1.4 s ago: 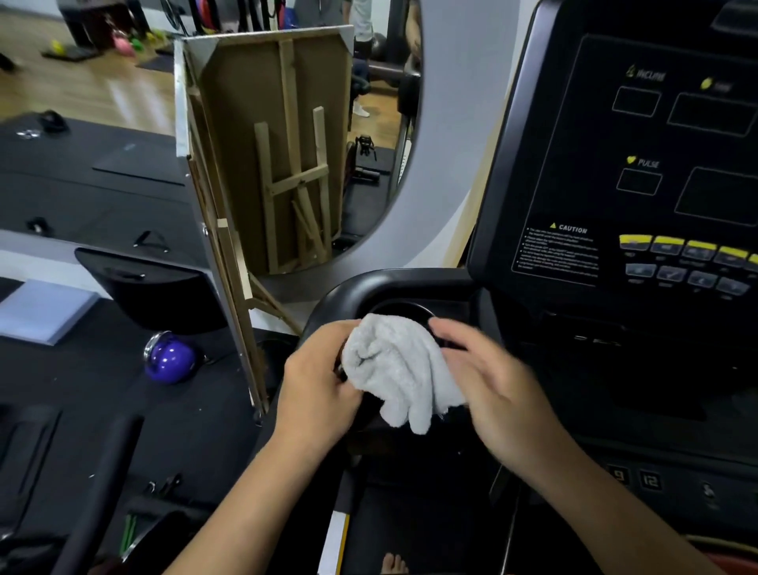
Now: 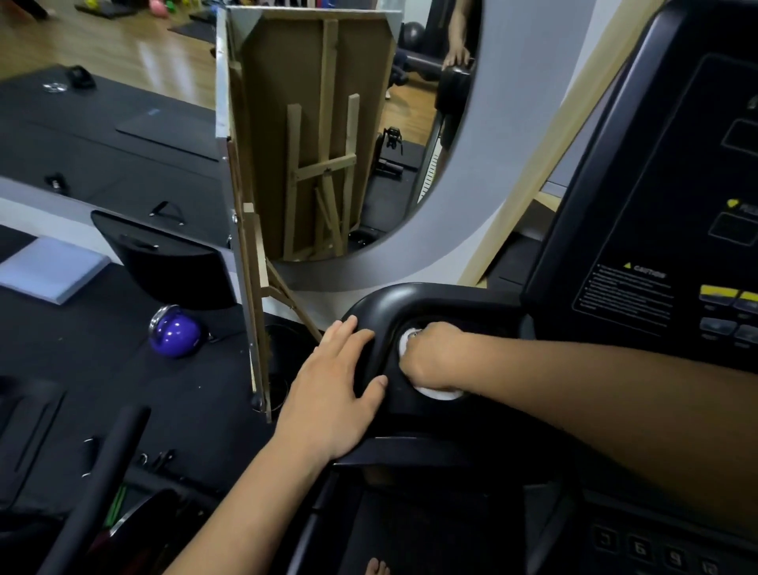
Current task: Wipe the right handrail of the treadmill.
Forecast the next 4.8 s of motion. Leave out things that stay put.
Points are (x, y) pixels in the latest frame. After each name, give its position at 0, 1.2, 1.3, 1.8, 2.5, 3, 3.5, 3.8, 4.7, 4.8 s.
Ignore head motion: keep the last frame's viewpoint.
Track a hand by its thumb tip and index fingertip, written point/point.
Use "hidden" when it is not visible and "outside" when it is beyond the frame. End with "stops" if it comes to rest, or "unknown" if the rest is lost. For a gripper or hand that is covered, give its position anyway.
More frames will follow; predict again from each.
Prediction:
white cleaning cloth: (424, 370) (421, 365) (428, 376) (424, 375) (418, 369) (417, 368) (457, 415) (377, 436) (447, 465) (432, 451)
left hand: (385, 371)/(372, 322) (384, 370)/(371, 321) (383, 371)/(370, 322) (382, 372)/(371, 323) (382, 373)/(370, 326) (383, 375)/(372, 330) (376, 364)/(369, 331) (362, 361)/(368, 346) (362, 401)/(360, 351) (362, 401)/(360, 351)
right hand: (456, 382)/(444, 383) (409, 368)/(443, 364) (412, 369)/(437, 382) (434, 376)/(410, 362) (439, 387)/(427, 375) (417, 378)/(415, 377) (460, 433)/(467, 427) (372, 511)/(356, 460) (460, 515)/(508, 534) (441, 494)/(463, 457)

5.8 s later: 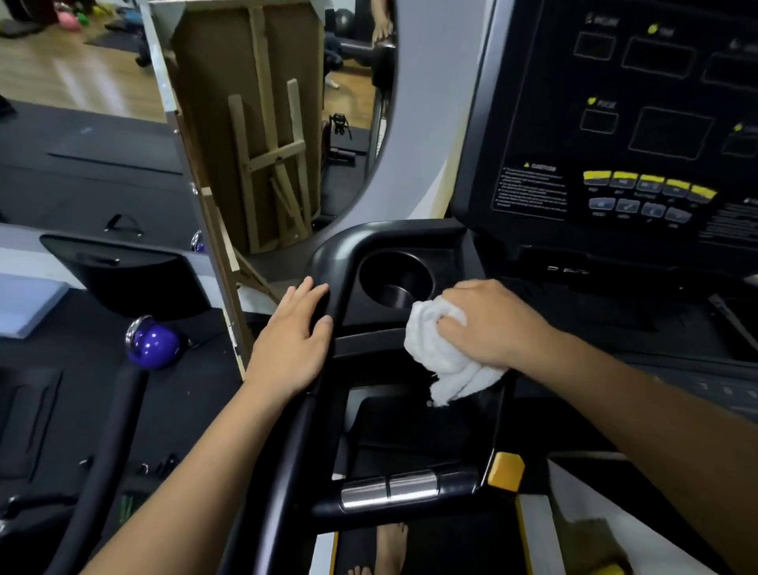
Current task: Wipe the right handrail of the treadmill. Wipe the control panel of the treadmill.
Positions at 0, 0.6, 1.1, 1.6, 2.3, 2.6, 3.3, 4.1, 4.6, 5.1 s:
white cleaning cloth: (445, 350) (443, 355) (448, 341) (404, 474) (498, 350) (540, 384) (586, 368) (616, 373) (616, 337) (624, 351)
left hand: (326, 312)/(326, 278) (320, 320)/(315, 288) (297, 384)/(276, 344) (396, 498)/(381, 439) (469, 547)/(440, 443) (578, 520)/(533, 414) (636, 460)/(579, 374) (593, 353)/(594, 323) (602, 325)/(572, 286) (575, 345)/(556, 274)
right hand: (443, 317)/(455, 328) (449, 318)/(452, 325) (450, 298)/(453, 307) (421, 470)/(431, 464) (511, 329)/(510, 327) (553, 389)/(541, 368) (601, 378)/(580, 314) (614, 358)/(660, 356) (632, 294)/(659, 320) (658, 307)/(653, 283)

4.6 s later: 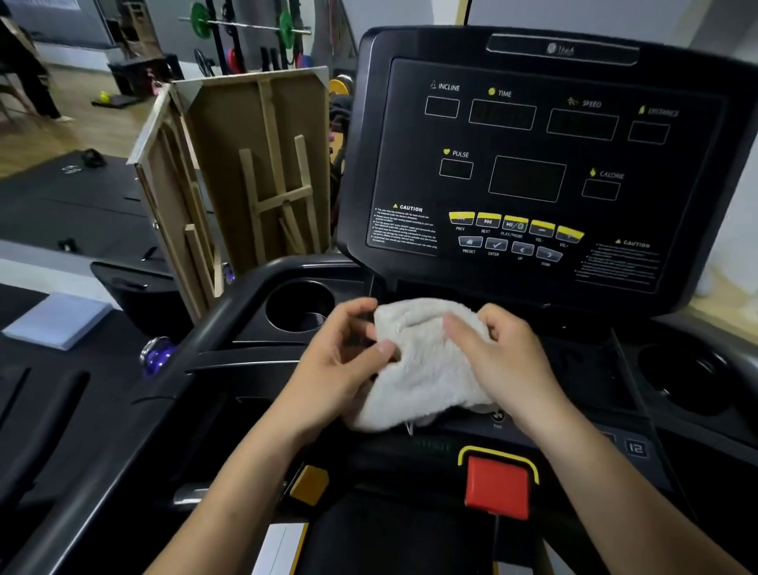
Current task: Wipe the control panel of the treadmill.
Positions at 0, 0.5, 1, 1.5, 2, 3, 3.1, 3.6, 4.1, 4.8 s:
white cleaning cloth: (420, 362) (418, 375) (427, 411) (427, 351) (429, 418) (392, 398) (390, 397) (392, 387) (385, 391) (387, 401)
left hand: (394, 348)/(385, 312) (386, 367)/(368, 300) (407, 377)/(406, 318) (377, 324)/(387, 318) (376, 381)/(374, 348) (369, 344)/(366, 310) (367, 343)/(363, 308) (357, 322)/(362, 304) (358, 344)/(363, 318) (365, 333)/(371, 306)
right hand: (442, 322)/(473, 350) (435, 333)/(450, 312) (423, 387)/(394, 328) (462, 322)/(481, 286) (444, 377)/(463, 357) (382, 361)/(387, 322) (375, 355)/(377, 318) (400, 356)/(373, 325) (384, 358)/(380, 320) (394, 363)/(380, 330)

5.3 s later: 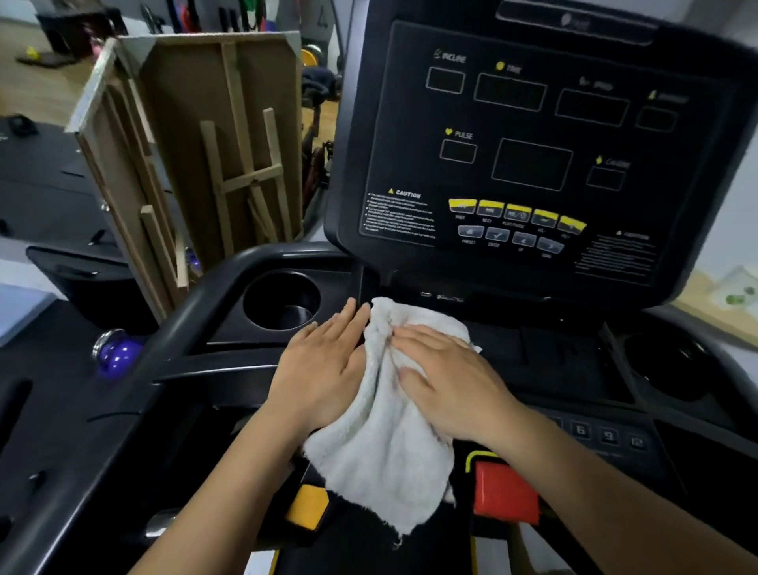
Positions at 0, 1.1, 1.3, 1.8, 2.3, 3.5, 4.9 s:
white cleaning cloth: (385, 409) (498, 423) (506, 426) (560, 410) (570, 416) (586, 391) (583, 381)
left hand: (365, 337)/(371, 301) (378, 346)/(379, 305) (432, 367)/(414, 324) (496, 404)/(471, 350) (544, 420)/(530, 362) (535, 414)/(530, 361) (529, 413)/(526, 362)
right hand: (411, 362)/(393, 327) (551, 398)/(525, 365) (553, 391)/(525, 363) (593, 374)/(564, 348) (600, 391)/(565, 358) (631, 372)/(608, 339) (593, 354)/(598, 356)

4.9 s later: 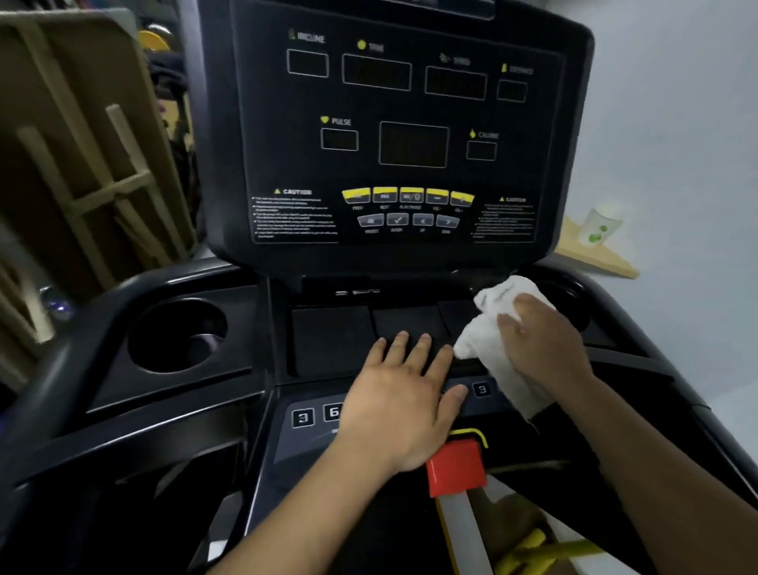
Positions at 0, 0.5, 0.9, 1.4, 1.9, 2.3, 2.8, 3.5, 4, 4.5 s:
white cleaning cloth: (500, 340) (326, 364) (232, 334) (364, 354) (519, 347) (530, 315) (534, 320) (539, 295) (539, 318) (554, 315)
left hand: (461, 387)/(449, 338) (312, 424)/(282, 389) (271, 428)/(229, 384) (356, 422)/(346, 393) (504, 384)/(467, 349) (537, 368)/(505, 332) (548, 376)/(518, 343) (558, 344)/(535, 309) (545, 348)/(514, 322) (557, 328)/(538, 294)
right hand: (503, 314)/(508, 314) (296, 360)/(292, 340) (203, 349)/(227, 373) (369, 368)/(399, 381) (533, 369)/(539, 343) (536, 325)/(517, 316) (543, 317)/(524, 310) (545, 310)/(553, 324) (562, 339)/(534, 330) (555, 332)/(552, 337)

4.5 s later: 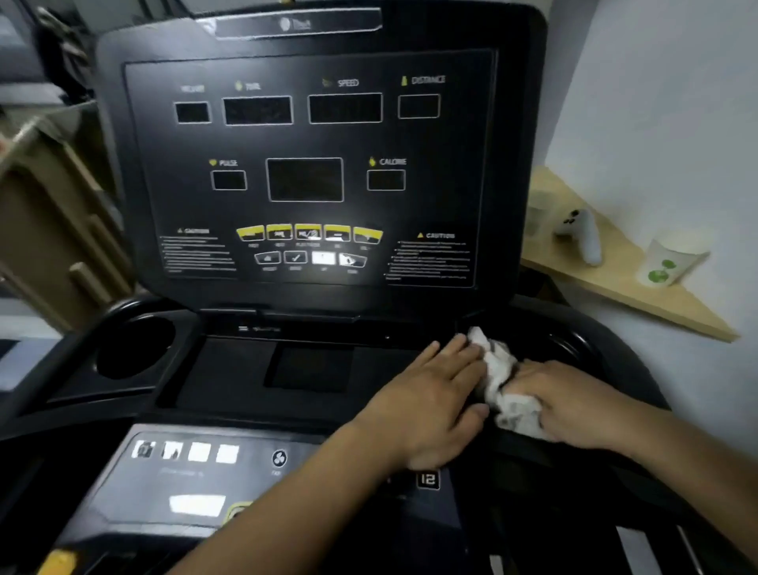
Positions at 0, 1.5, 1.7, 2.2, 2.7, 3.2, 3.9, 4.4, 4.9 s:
white cleaning cloth: (506, 385) (506, 389) (558, 407) (623, 393) (567, 333) (578, 352) (680, 454) (681, 454) (686, 424)
left hand: (481, 406)/(481, 355) (496, 412)/(480, 356) (496, 411)/(481, 356) (496, 411)/(482, 358) (500, 413)/(489, 360) (502, 418)/(482, 365) (617, 506)/(593, 400) (641, 509)/(619, 393) (644, 509)/(628, 395)
right hand: (506, 408)/(494, 415) (509, 417)/(493, 403) (601, 458)/(574, 437) (687, 456)/(657, 420) (553, 334)/(541, 322) (585, 345)/(570, 344) (693, 466)/(673, 418) (673, 445)/(665, 393) (654, 394)/(646, 388)

